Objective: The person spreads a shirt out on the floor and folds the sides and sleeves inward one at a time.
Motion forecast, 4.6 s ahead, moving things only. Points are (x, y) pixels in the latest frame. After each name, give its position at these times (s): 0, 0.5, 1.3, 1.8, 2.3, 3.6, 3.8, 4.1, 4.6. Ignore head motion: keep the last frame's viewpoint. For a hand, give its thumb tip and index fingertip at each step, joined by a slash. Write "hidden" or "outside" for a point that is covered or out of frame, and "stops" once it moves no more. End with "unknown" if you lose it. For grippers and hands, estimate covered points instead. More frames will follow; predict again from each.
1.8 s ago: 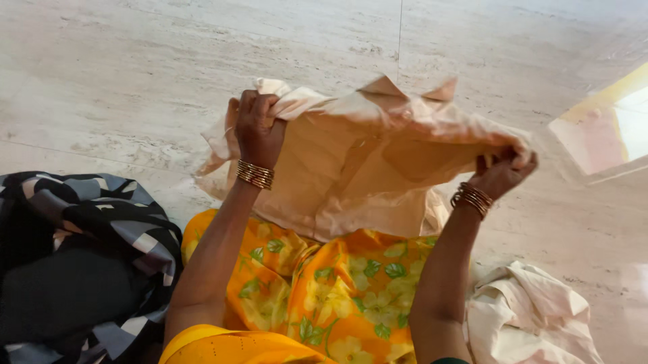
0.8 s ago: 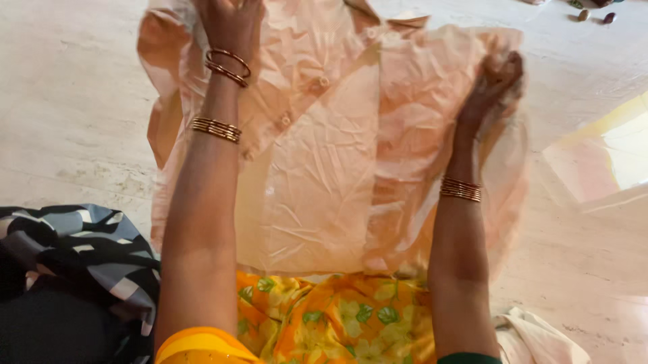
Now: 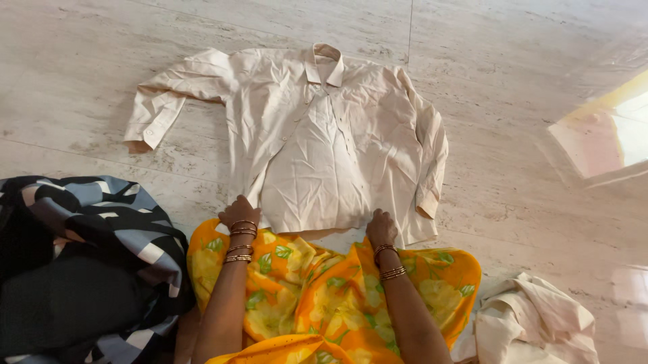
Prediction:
left hand: (259, 208)/(244, 200) (301, 219)/(304, 210) (293, 244)/(294, 236) (307, 247)/(306, 246) (313, 253)/(309, 251) (320, 222)/(320, 223) (323, 224)/(323, 227) (323, 222)/(322, 224) (319, 221)/(319, 222)
right hand: (371, 222)/(376, 216) (355, 226)/(352, 218) (359, 232)/(359, 224) (336, 248)/(333, 240) (324, 256)/(327, 255) (334, 222)/(333, 222) (334, 225)/(333, 223) (331, 229)/(331, 221) (337, 223)/(336, 216)

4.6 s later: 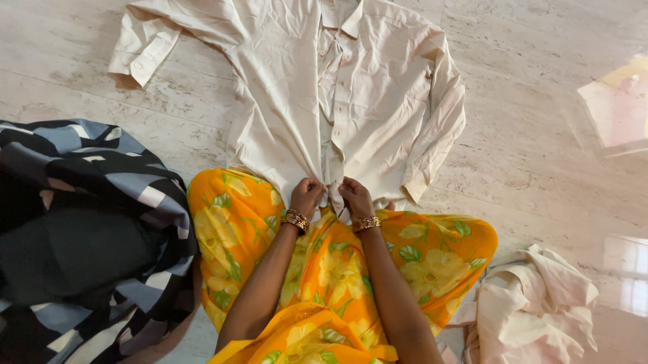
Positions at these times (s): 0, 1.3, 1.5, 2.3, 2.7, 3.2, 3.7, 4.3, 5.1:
cream long-sleeved button-up shirt: (328, 101) (326, 88) (326, 89) (330, 95) (334, 101) (336, 103) (335, 112) stops
left hand: (321, 185)/(321, 186) (326, 174)/(324, 175) (325, 173)/(324, 174) (328, 179)/(326, 180) (328, 185)/(319, 184) (331, 187)/(323, 185) (312, 175)/(303, 152) (302, 193)/(286, 182) (328, 186)/(329, 182)
right hand: (340, 189)/(339, 180) (332, 175)/(335, 176) (333, 178)/(335, 177) (331, 179)/(334, 176) (334, 184)/(336, 184) (337, 191)/(341, 187) (369, 171)/(384, 151) (409, 177)/(432, 165) (341, 179)/(349, 179)

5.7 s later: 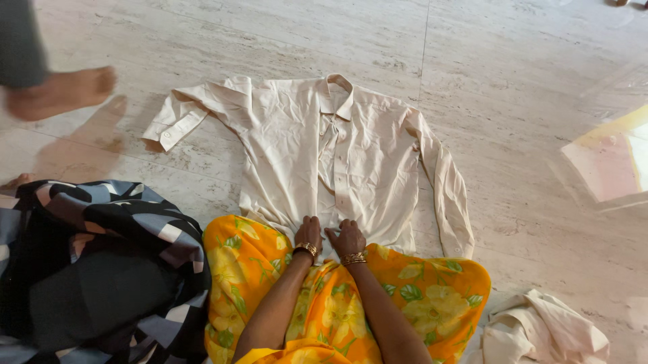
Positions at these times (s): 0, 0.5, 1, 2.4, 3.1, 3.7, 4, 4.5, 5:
left hand: (318, 231)/(315, 225) (322, 226)/(321, 223) (328, 228)/(327, 226) (323, 218)/(324, 216) (324, 217)/(325, 215) (326, 219)/(327, 217) stops
right hand: (328, 230)/(342, 228) (331, 230)/(342, 227) (345, 230)/(342, 226) (344, 210)/(346, 210) (336, 220)/(337, 215) (330, 219)/(336, 217) (332, 218)/(337, 216) (333, 219)/(335, 212) (326, 223)/(330, 213)

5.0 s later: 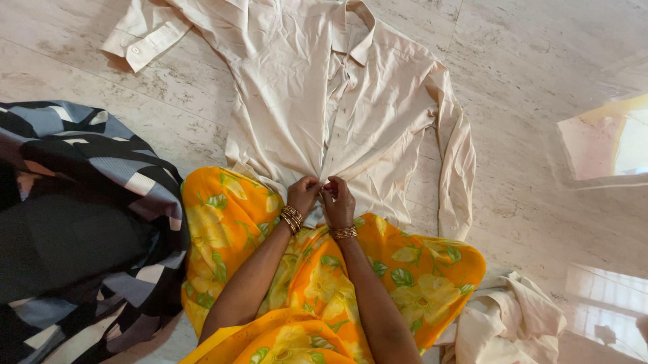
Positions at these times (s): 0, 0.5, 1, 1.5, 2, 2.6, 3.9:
cream long-sleeved button-up shirt: (332, 119) (331, 119) (332, 118) (333, 118) (333, 119) (330, 116) (331, 89)
left hand: (321, 184)/(321, 184) (319, 184)/(320, 182) (320, 185)/(321, 182) (321, 185)/(322, 183) (321, 185)/(322, 183) (319, 184)/(315, 183) (331, 151)/(327, 124)
right hand: (324, 190)/(330, 179) (321, 189)/(328, 184) (323, 190)/(326, 186) (330, 187)/(327, 187) (331, 187)/(326, 185) (325, 189)/(325, 189) (342, 34)/(348, 29)

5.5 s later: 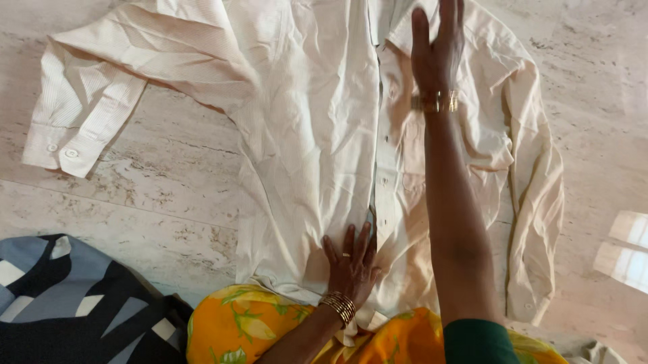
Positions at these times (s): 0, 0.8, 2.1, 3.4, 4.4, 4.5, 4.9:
cream long-sleeved button-up shirt: (373, 147) (387, 185) (376, 217) (388, 205) (382, 221) stops
left hand: (381, 268)/(374, 232) (334, 279)/(322, 248) (317, 310)/(307, 299) (363, 265)/(358, 262) (359, 270)/(358, 268) stops

